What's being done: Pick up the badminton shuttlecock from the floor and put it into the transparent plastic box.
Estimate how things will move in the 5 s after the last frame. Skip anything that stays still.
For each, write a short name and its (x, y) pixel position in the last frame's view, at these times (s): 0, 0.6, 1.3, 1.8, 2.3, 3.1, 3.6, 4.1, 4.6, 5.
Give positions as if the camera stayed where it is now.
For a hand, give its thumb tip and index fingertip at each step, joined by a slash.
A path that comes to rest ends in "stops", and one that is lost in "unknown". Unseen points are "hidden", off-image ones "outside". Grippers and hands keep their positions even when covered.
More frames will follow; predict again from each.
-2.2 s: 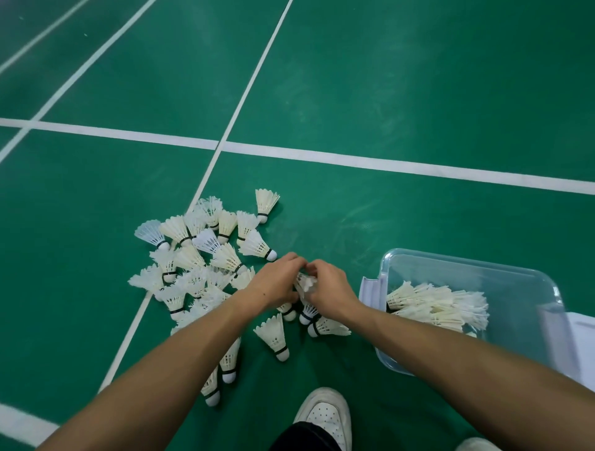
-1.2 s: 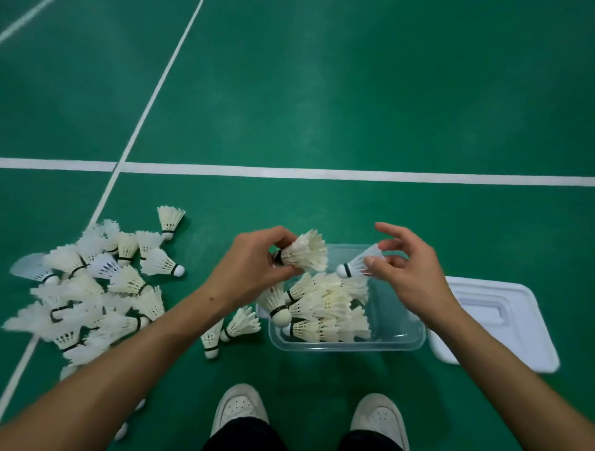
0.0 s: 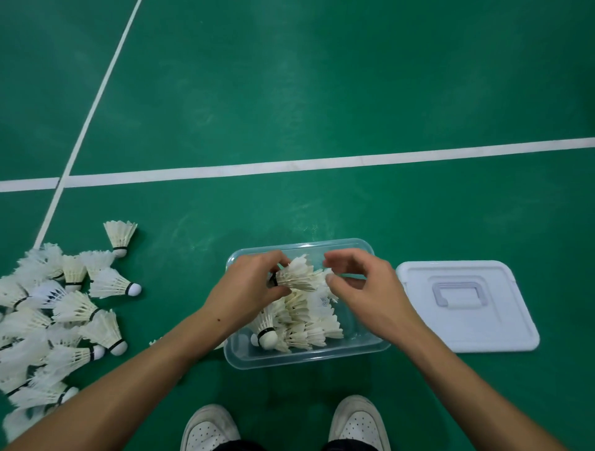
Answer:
cream feather shuttlecock: (294, 274) (348, 284) (320, 291) (323, 289) hidden hidden hidden hidden hidden hidden
cream feather shuttlecock: (265, 330) (283, 341) (284, 337) (283, 335) (320, 292) (358, 279) (319, 293) (333, 292) hidden hidden
left hand: (292, 287)/(290, 264) (318, 315)/(316, 279) (314, 308)/(310, 285) (320, 305)/(310, 266) (360, 256)/(350, 234) (339, 309)/(329, 275) (330, 310)/(324, 278) (342, 314)/(333, 274) (174, 261)/(166, 236) (149, 348)/(142, 320)
right hand: (330, 276)/(327, 256) (355, 292)/(358, 277) (328, 302)/(330, 293) (335, 296)/(338, 274) (341, 288)/(338, 259) (364, 286)/(369, 256) (330, 297)/(330, 263) (377, 272)/(380, 252) (265, 250)/(268, 228) (148, 306)/(145, 280)

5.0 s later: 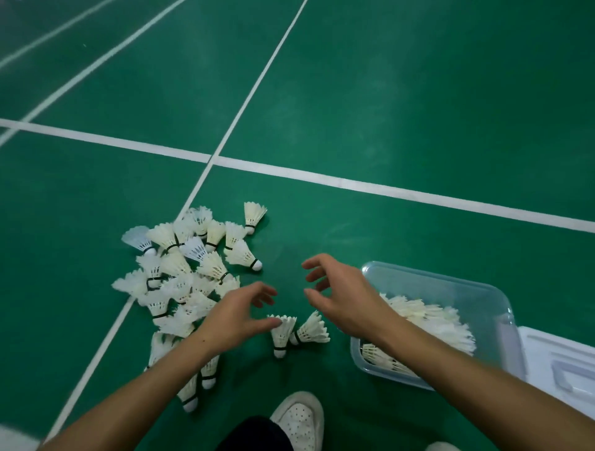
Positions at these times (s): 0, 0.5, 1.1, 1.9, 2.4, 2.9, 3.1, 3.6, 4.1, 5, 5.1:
white feather shuttlecock: (281, 334) (274, 324) (245, 275) (351, 274) (347, 281) (355, 290) (376, 291) (381, 281) (376, 288) (442, 285) (438, 294)
white feather shuttlecock: (311, 330) (297, 335) (283, 323) (415, 302) (383, 301) (406, 296) stops
white feather shuttlecock: (243, 256) (243, 256) (258, 263) (382, 245) (374, 254) (387, 267) (414, 283) (421, 291) (391, 295) hidden hidden
left hand: (283, 322)/(277, 296) (282, 320)/(277, 286) (250, 251)/(242, 256) (371, 234)/(360, 243) (365, 242)/(355, 251) (382, 259)/(371, 263) (418, 273)/(404, 273) (417, 257)/(407, 252) (401, 282)/(387, 271) (444, 298)/(439, 266) (422, 307)/(415, 268)
right hand: (306, 287)/(304, 264) (302, 326)/(298, 288) (299, 321)/(294, 276) (418, 303)/(423, 280) (382, 299)/(382, 294) (406, 296)/(417, 284) (431, 294)/(437, 258) (435, 308)/(438, 302) (395, 303)/(395, 299) (427, 307)/(429, 296) (438, 315)/(435, 303)

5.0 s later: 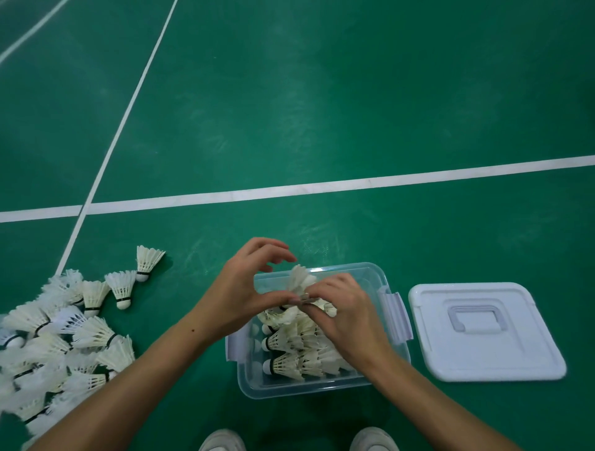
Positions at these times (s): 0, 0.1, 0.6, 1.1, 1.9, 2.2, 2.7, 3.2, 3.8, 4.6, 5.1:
white feather shuttlecock: (302, 284) (308, 292) (304, 293) (299, 296) (285, 310) hidden hidden hidden hidden hidden hidden
cream feather shuttlecock: (147, 261) (147, 261) (147, 261) (147, 261) (147, 261) (147, 261) (147, 261) (146, 261) (157, 243) (317, 296) (302, 299)
white feather shuttlecock: (121, 287) (121, 287) (121, 287) (121, 287) (121, 287) (121, 287) (121, 287) (121, 287) (136, 255) (251, 284) (266, 283)
cream feather shuttlecock: (94, 296) (94, 296) (94, 296) (94, 296) (94, 296) (94, 296) (94, 296) (93, 309) (115, 291) (222, 323) (230, 324)
left hand: (299, 298)/(294, 266) (288, 312)/(279, 272) (283, 314)/(278, 290) (287, 311)/(279, 297) (268, 307)/(258, 276) (164, 291)/(147, 267) (98, 296)/(87, 268) (115, 290)/(124, 261) (131, 269)/(124, 263) (247, 299)/(244, 278) (264, 299)/(259, 288)
right hand: (300, 308)/(301, 296) (311, 312)/(311, 299) (302, 306)/(300, 307) (301, 306)/(297, 303) (292, 300)/(302, 285) (197, 282)/(212, 261) (150, 275)/(158, 255) (145, 261)/(134, 240) (160, 247)/(144, 219) (324, 304)/(327, 264) (305, 312)/(309, 275)

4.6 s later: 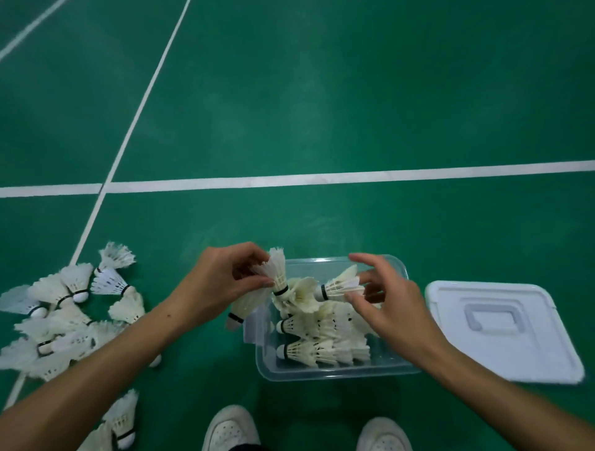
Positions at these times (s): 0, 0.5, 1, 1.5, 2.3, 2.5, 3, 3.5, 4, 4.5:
cream feather shuttlecock: (340, 286) (322, 288) (340, 288) hidden hidden hidden hidden hidden hidden hidden
white feather shuttlecock: (275, 271) (291, 270) (319, 279) (347, 276) (333, 287) (336, 287) hidden hidden hidden hidden
cream feather shuttlecock: (245, 307) (254, 308) (279, 304) (300, 295) (293, 327) (298, 325) (328, 301) (379, 279) (357, 285) (364, 283)
left hand: (272, 284)/(268, 264) (288, 285)/(283, 274) (315, 286)/(316, 284) (333, 278)/(341, 252) (330, 290)/(328, 275) (329, 301)/(329, 278) (357, 273)/(359, 251) (336, 297)/(331, 273) (333, 296)/(334, 282) (340, 292)/(331, 270)
right hand: (347, 294)/(352, 255) (323, 302)/(330, 265) (340, 298)/(350, 254) (355, 292)/(355, 257) (343, 295)/(346, 288) (341, 298)/(346, 281) (347, 306)/(346, 289) (389, 292)/(393, 286) (370, 290)/(375, 291) (365, 287)/(377, 267)

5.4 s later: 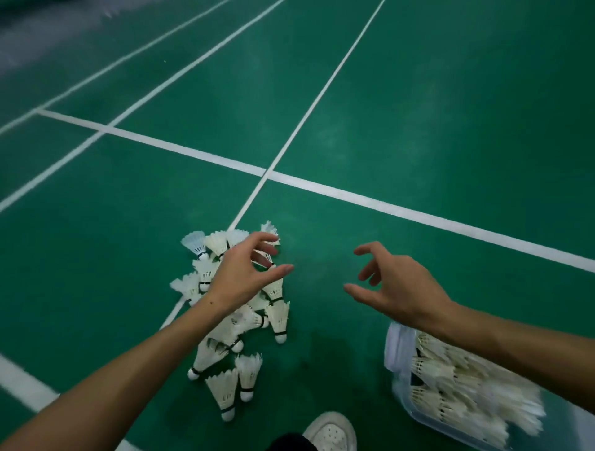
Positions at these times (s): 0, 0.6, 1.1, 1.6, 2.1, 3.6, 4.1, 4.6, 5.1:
bluish white shuttlecock: (263, 256) (263, 256) (264, 251) (287, 238) (447, 244) (430, 369) (458, 381) (458, 381) hidden
frayed white shuttlecock: (270, 231) (270, 231) (267, 233) (267, 226) (402, 252) (454, 294) (478, 357) (450, 374) (443, 373)
white feather shuttlecock: (237, 238) (237, 238) (244, 252) (247, 250) (369, 290) (421, 329) (435, 357) (429, 345) (444, 361)
left hand: (291, 267)/(276, 240) (244, 244)/(245, 221) (258, 241)/(272, 218) (265, 231)/(261, 225) (396, 267)/(390, 261) (449, 312)/(444, 304) (483, 347)/(481, 350) (459, 327)/(466, 318) (479, 347)/(479, 332)
right hand: (343, 287)/(355, 251) (264, 249)/(273, 228) (265, 261)/(274, 225) (289, 247)/(299, 205) (439, 266)/(456, 258) (426, 382)/(427, 360) (487, 364)/(487, 331) (457, 386)/(451, 375) (457, 399)/(452, 373)

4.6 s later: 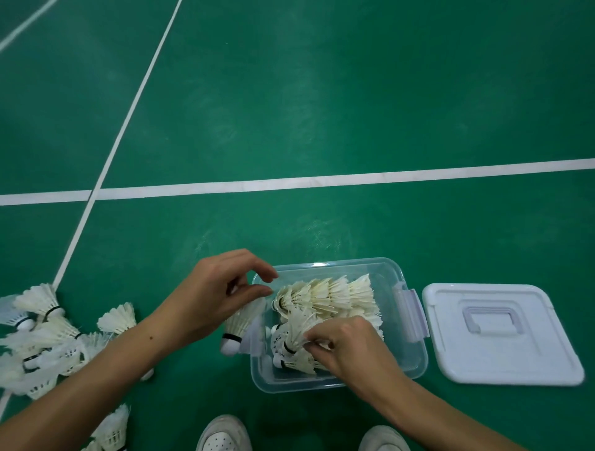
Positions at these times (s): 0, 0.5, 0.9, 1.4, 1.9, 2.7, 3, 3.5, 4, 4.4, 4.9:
white feather shuttlecock: (241, 325) (256, 336) (294, 325) (310, 334) (306, 341) (297, 348) hidden hidden hidden hidden hidden
cream feather shuttlecock: (118, 320) (118, 320) (118, 320) (118, 320) (118, 320) (118, 320) (118, 320) (118, 320) (118, 320) (126, 299) (212, 254)
cream feather shuttlecock: (132, 355) (132, 355) (132, 355) (132, 355) (132, 355) (132, 355) (132, 355) (132, 355) (135, 360) (137, 336) (235, 305)
white feather shuttlecock: (95, 346) (95, 346) (95, 346) (95, 346) (95, 346) (95, 346) (95, 346) (95, 346) (111, 351) (106, 335) (191, 295)
left hand: (269, 292)/(274, 279) (288, 304)/(290, 288) (319, 297)/(326, 283) (277, 352)/(284, 318) (290, 368)/(290, 328) (212, 311)/(202, 274) (84, 327)/(71, 296) (80, 351)/(70, 322) (112, 343)/(113, 291) (116, 314)/(111, 287) (200, 275)/(184, 253)
right hand: (303, 343)/(298, 334) (307, 354)/(303, 329) (312, 323)/(311, 304) (317, 352)/(314, 339) (323, 355)/(314, 347) (258, 300)/(264, 271) (156, 311)/(165, 276) (103, 353)/(103, 323) (133, 354)/(124, 321) (136, 332)/(128, 299) (250, 306)/(246, 261)

